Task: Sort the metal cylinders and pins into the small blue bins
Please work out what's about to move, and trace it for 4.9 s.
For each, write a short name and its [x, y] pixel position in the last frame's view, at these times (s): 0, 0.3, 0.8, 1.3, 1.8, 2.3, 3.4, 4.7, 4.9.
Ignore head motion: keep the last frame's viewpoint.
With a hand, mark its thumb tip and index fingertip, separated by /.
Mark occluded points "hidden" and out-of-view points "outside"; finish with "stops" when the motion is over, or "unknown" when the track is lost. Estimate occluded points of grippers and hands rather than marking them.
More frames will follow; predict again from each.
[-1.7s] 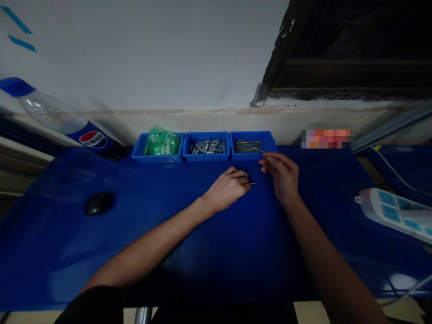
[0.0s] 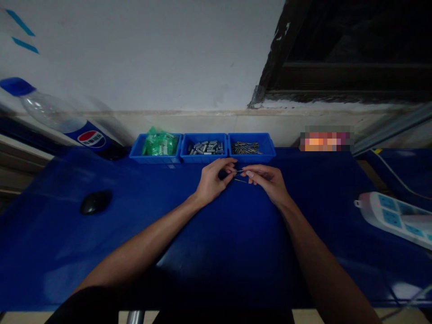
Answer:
thin metal pin: [240, 181] [240, 181] [242, 180] [241, 173] [237, 169] [242, 171] hidden hidden hidden
thin metal pin: hidden hidden hidden hidden hidden hidden [236, 169] [242, 157] hidden
left hand: [235, 173]/[237, 162] [237, 172]/[236, 162] [240, 182]/[242, 176] [237, 176]/[242, 173] [238, 172]/[232, 165] [238, 176]/[236, 165] [234, 167]/[233, 162] [233, 163]/[230, 162] [232, 163]/[231, 164]
right hand: [247, 173]/[243, 169] [249, 171]/[244, 168] [259, 164]/[256, 153] [253, 161]/[247, 161] [249, 168]/[242, 166] [254, 164]/[249, 168] [265, 160]/[256, 159] [258, 164]/[251, 160] [260, 163]/[255, 155]

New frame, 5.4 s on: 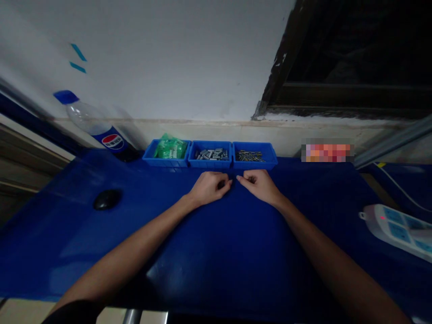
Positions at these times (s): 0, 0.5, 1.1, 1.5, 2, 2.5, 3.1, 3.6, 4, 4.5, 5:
small blue plastic bin: [211, 154] [211, 154] [211, 154] [211, 154] [211, 154] [211, 154] [212, 154] [208, 161] [206, 164] [205, 164] [197, 152]
left hand: [231, 183]/[226, 189] [223, 182]/[221, 185] [223, 182]/[221, 185] [222, 183]/[221, 185] [222, 182]/[221, 185] [221, 178]/[220, 180] [204, 167]/[211, 168] [211, 177]/[213, 178] [220, 184]/[219, 178] [221, 188]/[220, 181] [224, 187]/[219, 183]
right hand: [237, 177]/[253, 186] [230, 180]/[242, 188] [230, 181]/[242, 189] [230, 181]/[241, 189] [231, 181]/[231, 183] [233, 182]/[232, 184] [234, 174]/[234, 172] [225, 168]/[233, 164] [227, 177]/[235, 176] [230, 178]/[234, 181] [226, 168]/[236, 169]

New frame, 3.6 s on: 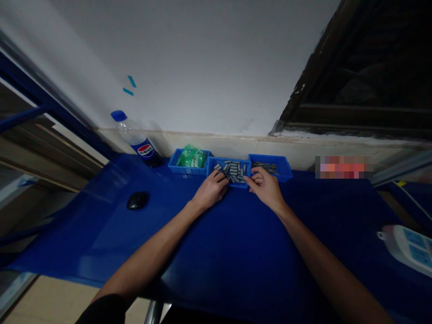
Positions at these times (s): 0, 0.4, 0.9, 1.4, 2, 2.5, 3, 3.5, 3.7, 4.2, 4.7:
small blue plastic bin: [228, 172] [228, 174] [229, 175] [229, 167] [229, 162] stops
small blue plastic bin: [271, 167] [271, 167] [271, 167] [271, 167] [268, 167] [274, 171] [217, 171] [217, 178] [225, 178] [245, 176] [270, 161]
left hand: [228, 186]/[229, 187] [236, 193]/[235, 187] [237, 196]/[235, 189] [241, 197]/[235, 192] [233, 208]/[230, 186] [246, 198]/[245, 184] [206, 181]/[194, 156] [222, 190]/[207, 158] [233, 194]/[216, 157] [255, 195]/[240, 151] [230, 160]/[236, 154]
right hand: [242, 178]/[249, 175] [243, 187]/[250, 187] [246, 188]/[250, 191] [243, 178]/[252, 180] [259, 176]/[266, 170] [268, 185]/[276, 185] [241, 190]/[254, 183] [241, 191]/[245, 184] [246, 189]/[246, 181] [251, 191]/[254, 177] [271, 176]/[271, 181]

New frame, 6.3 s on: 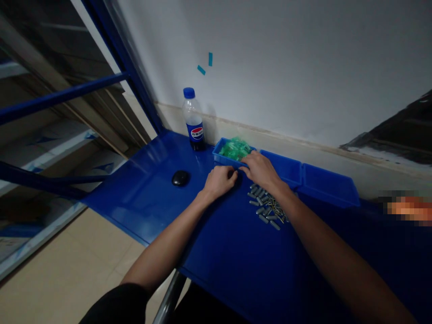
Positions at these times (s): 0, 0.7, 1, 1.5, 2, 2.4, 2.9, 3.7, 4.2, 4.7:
small blue plastic bin: [233, 155] [246, 158] [256, 167] [302, 194] [292, 195] [290, 188] [238, 166] [234, 154] stops
small green plastic packet: hidden hidden hidden hidden hidden hidden hidden hidden [317, 235] [329, 219]
left hand: [237, 172]/[235, 179] [258, 178]/[238, 143] [272, 195]/[249, 145] [289, 216]/[311, 167] [283, 212]/[311, 177] [295, 211]/[301, 170] [248, 167]/[229, 144] [235, 170]/[235, 160] [255, 184]/[252, 176] [273, 190]/[274, 178]
right hand: [242, 168]/[240, 167] [264, 177]/[268, 169] [290, 174]/[282, 159] [328, 189]/[293, 176] [315, 194]/[304, 188] [308, 199]/[304, 192] [316, 197]/[308, 195] [242, 168]/[243, 166] [314, 209]/[318, 203] [317, 208]/[322, 206]

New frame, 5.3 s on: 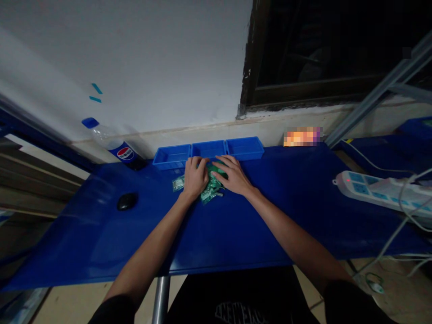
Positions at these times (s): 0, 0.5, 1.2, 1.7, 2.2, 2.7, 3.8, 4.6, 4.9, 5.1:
small green plastic packet: hidden hidden [242, 170] [213, 148] [198, 146] [178, 150] [170, 156] hidden hidden hidden
small green plastic packet: hidden hidden hidden hidden hidden hidden [204, 166] [183, 163] [170, 152] [170, 152]
left hand: [204, 167]/[209, 162] [207, 161]/[214, 163] [210, 167]/[220, 170] [215, 158]/[216, 160] [200, 152]/[203, 152] [182, 152]/[186, 151] [207, 173]/[209, 165] [189, 161]/[189, 160] [175, 155]/[180, 151] [185, 155]/[192, 150]
right hand: [214, 174]/[211, 164] [237, 159]/[231, 163] [245, 177]/[240, 165] [217, 159]/[226, 157] [221, 176]/[216, 165] [221, 180]/[215, 165] [214, 174]/[217, 167] [227, 161]/[227, 160] [223, 163]/[223, 161] [220, 169]/[216, 160]

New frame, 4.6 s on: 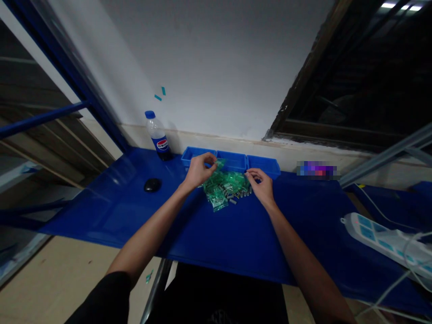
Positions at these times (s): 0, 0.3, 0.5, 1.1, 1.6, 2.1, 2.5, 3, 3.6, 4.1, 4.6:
small green plastic packet: [218, 166] [206, 153] [205, 154] [204, 154] [204, 154] [204, 154] hidden hidden hidden hidden hidden
small green plastic packet: hidden hidden hidden [240, 175] [243, 160] [239, 167] [217, 152] [205, 154] [205, 154] hidden hidden
small green plastic packet: hidden hidden hidden hidden hidden hidden hidden hidden [246, 149] [213, 152] [214, 147]
left hand: [217, 165]/[216, 164] [204, 157]/[208, 154] [212, 159]/[218, 156] [230, 172]/[234, 167] [239, 164]/[235, 166] [234, 170]/[229, 171] [215, 154]/[213, 156] [232, 172]/[233, 166] [239, 168]/[236, 168] [209, 154]/[207, 152] [228, 165]/[227, 164]
right hand: [248, 173]/[247, 172] [243, 174]/[242, 173] [239, 179]/[237, 170] [248, 172]/[241, 171] [247, 162]/[249, 155] [242, 172]/[242, 166] [242, 180]/[239, 172] [245, 177]/[237, 174] [241, 168]/[242, 161] [244, 186]/[241, 175] [242, 186]/[238, 174]

